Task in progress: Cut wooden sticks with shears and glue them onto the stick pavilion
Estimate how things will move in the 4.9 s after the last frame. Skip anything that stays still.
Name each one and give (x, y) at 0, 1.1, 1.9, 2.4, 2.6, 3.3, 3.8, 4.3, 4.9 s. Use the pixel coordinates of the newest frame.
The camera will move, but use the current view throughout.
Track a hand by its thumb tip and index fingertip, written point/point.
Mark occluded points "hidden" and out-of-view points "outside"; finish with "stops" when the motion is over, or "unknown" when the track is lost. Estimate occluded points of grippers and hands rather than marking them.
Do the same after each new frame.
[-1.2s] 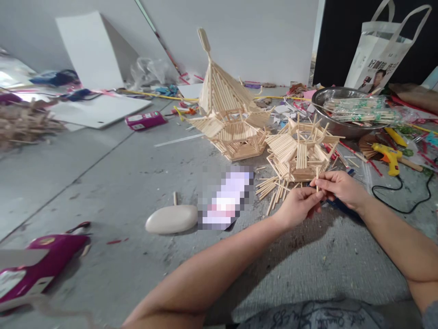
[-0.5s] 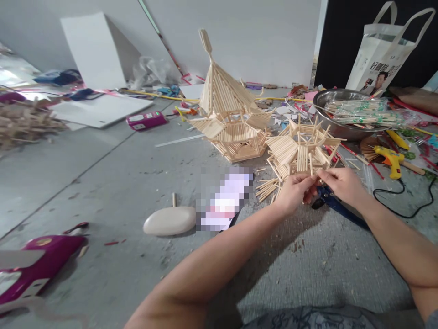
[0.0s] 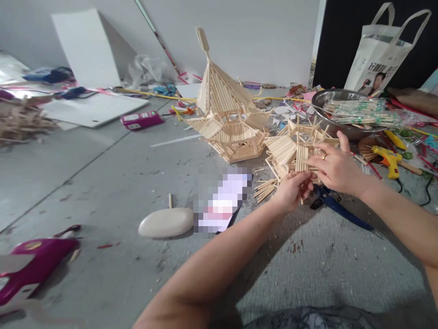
left hand: (312, 171)/(315, 179) (314, 171)/(312, 179) (315, 170)/(314, 176) (315, 173)/(316, 172) (314, 172)/(314, 174) (264, 185)/(262, 188) (266, 185)/(264, 187) (275, 184)/(272, 189) (321, 189)/(317, 194)
right hand: (317, 166)/(304, 164) (320, 167)/(305, 157) (319, 168)/(304, 156) (319, 169)/(304, 157) (319, 169)/(305, 157) (312, 208)/(297, 202) (304, 214)/(296, 210) (306, 210)/(294, 206) (326, 182)/(307, 179)

